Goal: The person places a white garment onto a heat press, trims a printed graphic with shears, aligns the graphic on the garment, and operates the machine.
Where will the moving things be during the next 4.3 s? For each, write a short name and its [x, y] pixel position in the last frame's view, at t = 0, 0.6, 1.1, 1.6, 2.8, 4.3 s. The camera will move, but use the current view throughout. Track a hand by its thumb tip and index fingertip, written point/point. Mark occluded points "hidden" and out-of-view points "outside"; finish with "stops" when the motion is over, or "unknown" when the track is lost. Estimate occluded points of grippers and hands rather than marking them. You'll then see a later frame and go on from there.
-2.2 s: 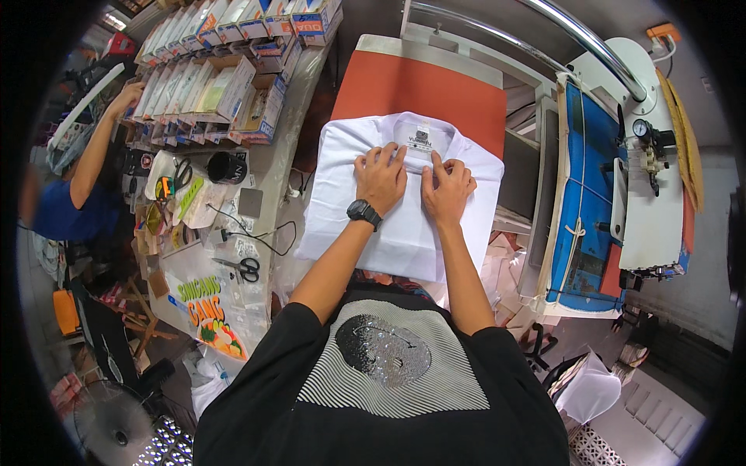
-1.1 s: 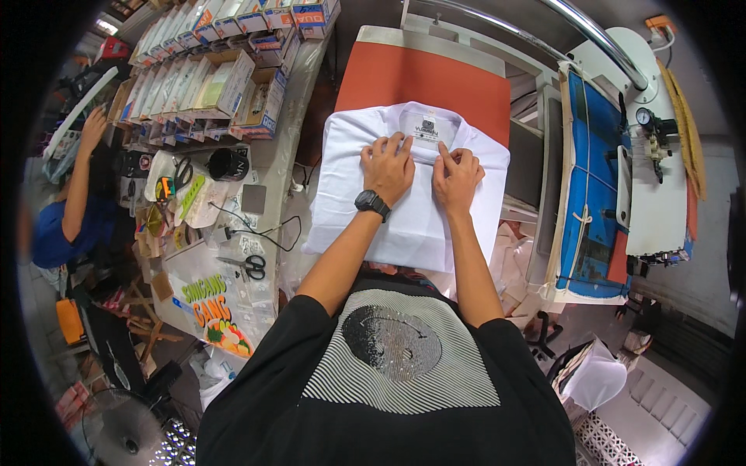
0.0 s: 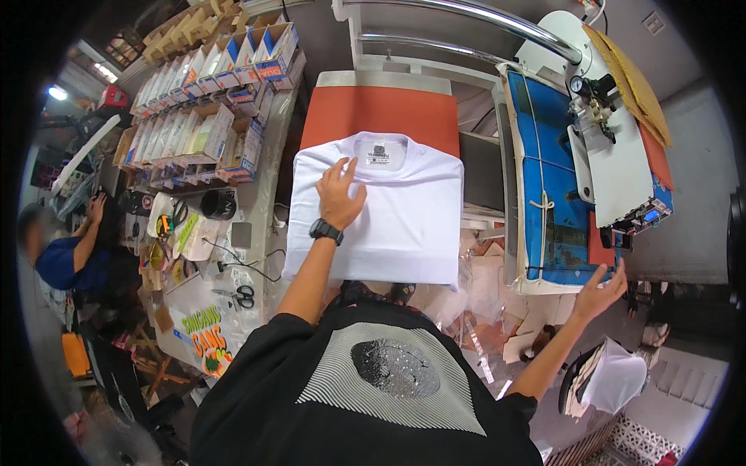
blue and white heat press head: [580, 172] [578, 169] [565, 166] [459, 153] [368, 160] [366, 136]
left hand: [361, 188]/[356, 162] [317, 382]/[315, 383] [308, 331]/[310, 328] [311, 342]/[311, 341] [326, 338]/[326, 337] [377, 379]/[376, 377]
right hand: [606, 262]/[619, 254] [602, 238]/[605, 238] [590, 240]/[594, 236] [518, 239]/[549, 220] [403, 213]/[452, 167] [322, 185]/[348, 157]

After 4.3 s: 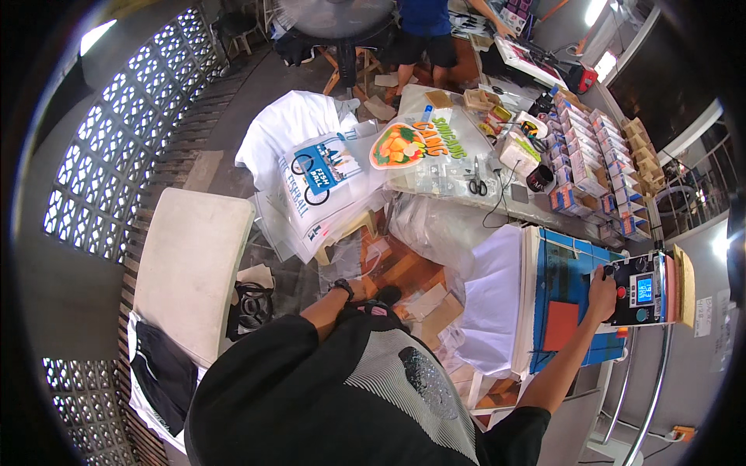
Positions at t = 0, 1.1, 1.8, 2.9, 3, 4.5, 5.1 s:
blue and white heat press head: [600, 294] [592, 303] [593, 296] [596, 297] [597, 302] [623, 295] [622, 297]
left hand: [366, 298]/[362, 297] [357, 297]/[355, 296] [356, 298]/[355, 301] [380, 249]/[380, 252] [386, 235]/[389, 238] [612, 34]/[619, 34] [646, 80]/[656, 80]
right hand: [601, 265]/[604, 281] [600, 268]/[602, 282] [600, 267]/[602, 279] [598, 270]/[599, 283] [599, 273]/[599, 286] [595, 277]/[589, 297] [594, 276]/[588, 294]

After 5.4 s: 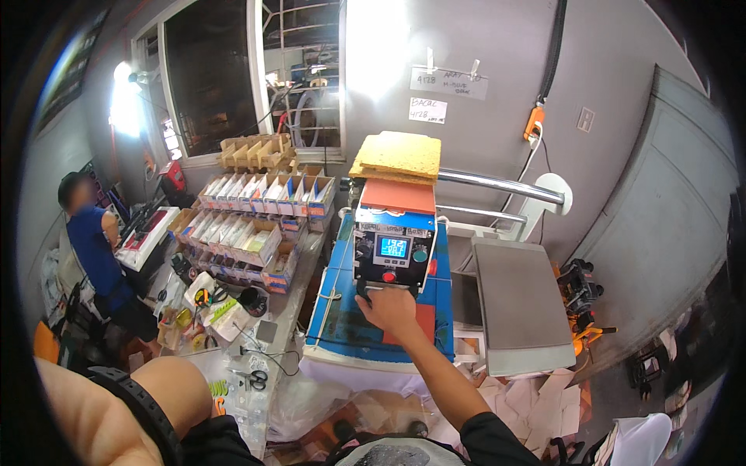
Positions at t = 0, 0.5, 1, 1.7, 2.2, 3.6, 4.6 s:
white T-shirt: [361, 377] [361, 377] [361, 377] [361, 377] [376, 342] [385, 338] [377, 297]
blue and white heat press head: [388, 259] [390, 259] [388, 254] [481, 268] [530, 269] stops
left hand: [146, 436]/[122, 374] [365, 286]/[365, 287] [408, 298]/[405, 287] [341, 341]/[343, 336] [362, 291]/[362, 285] [352, 291]/[350, 287] [302, 242]/[293, 242]
right hand: [356, 301]/[373, 306] [357, 302]/[371, 302] [370, 306]/[371, 302] [496, 311]/[503, 305] [515, 317]/[519, 306] [439, 284]/[440, 285] [471, 254]/[474, 256]

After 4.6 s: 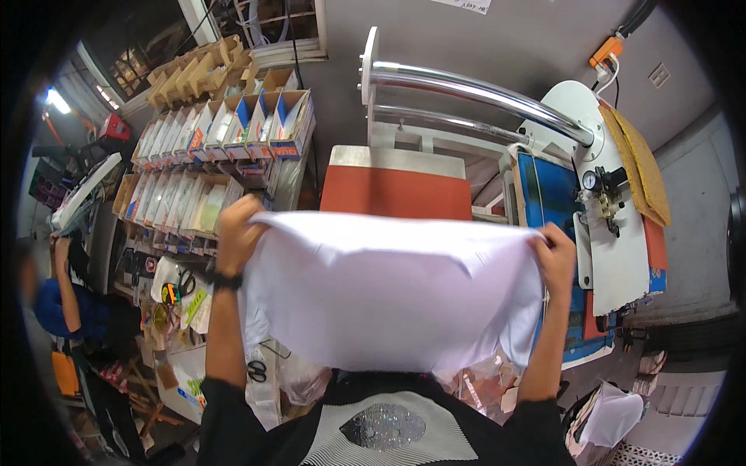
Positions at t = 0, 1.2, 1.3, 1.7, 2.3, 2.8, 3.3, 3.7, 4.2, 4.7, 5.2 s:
white T-shirt: [390, 289] [395, 245] [395, 245] [393, 262] [386, 280] [385, 284] [386, 285] [388, 284] [386, 287] [384, 285] [382, 259]
left hand: [269, 221]/[256, 221] [383, 190]/[384, 171] [361, 196]/[354, 174] [293, 341]/[305, 346] [281, 364]/[284, 366] [286, 370]/[283, 364] [284, 369]/[282, 364] [281, 368]/[282, 366] [280, 373]/[280, 370] [282, 375]/[279, 370] [284, 354]/[275, 340]
right hand: [527, 237]/[530, 237] [408, 195]/[419, 173] [429, 198]/[446, 179] [480, 361]/[471, 370] [475, 372]/[474, 376] [475, 370]/[478, 364] [474, 375]/[478, 364] [472, 379]/[471, 376] [477, 379]/[476, 372] [480, 378]/[479, 370] [477, 359]/[475, 347]

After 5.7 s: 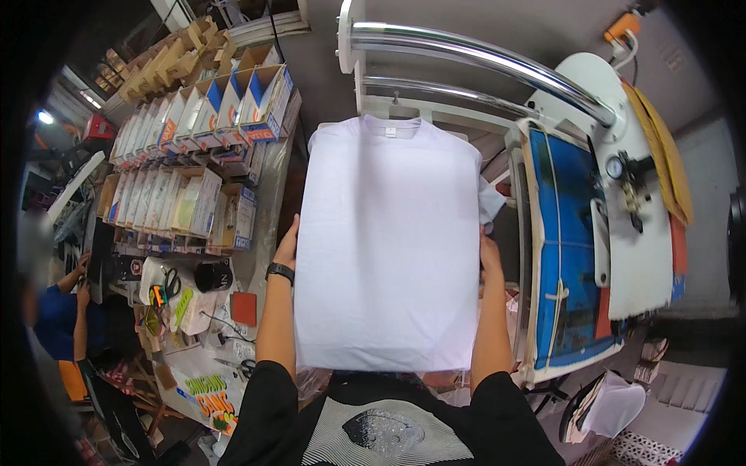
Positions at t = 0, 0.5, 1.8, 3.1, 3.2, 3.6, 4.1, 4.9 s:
white T-shirt: [389, 242] [391, 234] [386, 241] [389, 226] [389, 226] [391, 232] [391, 242] [387, 269]
left hand: [298, 217]/[314, 220] [257, 198]/[262, 191] [267, 181]/[269, 180] [350, 160]/[350, 149] [377, 154]/[378, 146] [337, 150]/[329, 140] [287, 310]/[304, 313] [275, 348]/[282, 346]
right hand: [480, 229]/[469, 235] [517, 209]/[495, 203] [496, 213]/[501, 209] [458, 186]/[460, 173] [422, 161]/[421, 150] [455, 157]/[459, 152] [481, 327]/[473, 328] [475, 353]/[472, 352]

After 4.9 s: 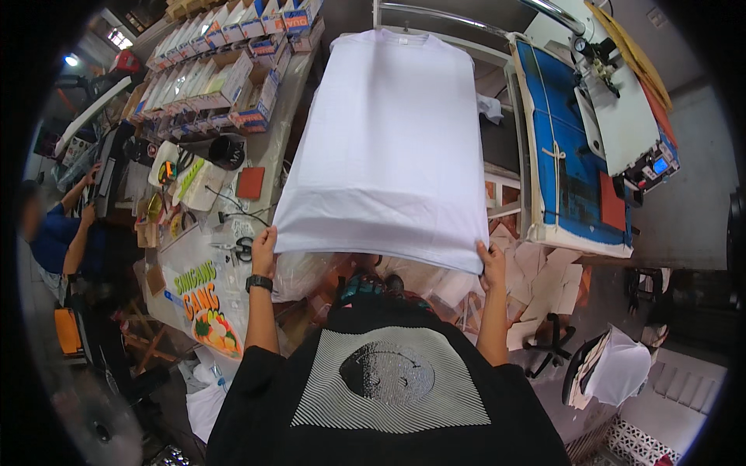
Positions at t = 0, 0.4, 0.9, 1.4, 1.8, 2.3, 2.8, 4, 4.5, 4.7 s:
white T-shirt: [389, 146] [395, 149] [387, 132] [394, 133] [395, 130] [394, 132] [396, 134] [387, 146] [391, 125] [391, 125]
left hand: [271, 227]/[279, 229] [275, 227]/[279, 227] [288, 151]/[301, 160] [309, 122]/[321, 135] [302, 105]/[313, 115] [315, 115]/[324, 121] [316, 119]/[325, 124] [273, 246]/[276, 246] [293, 213]/[287, 199] [384, 183]/[380, 157]
right hand: [480, 242]/[476, 243] [485, 243]/[480, 244] [481, 157]/[464, 169] [484, 133]/[471, 152] [479, 123]/[473, 136] [481, 125]/[474, 136] [473, 131]/[467, 139] [485, 261]/[488, 255] [478, 227]/[482, 213] [419, 172]/[433, 151]

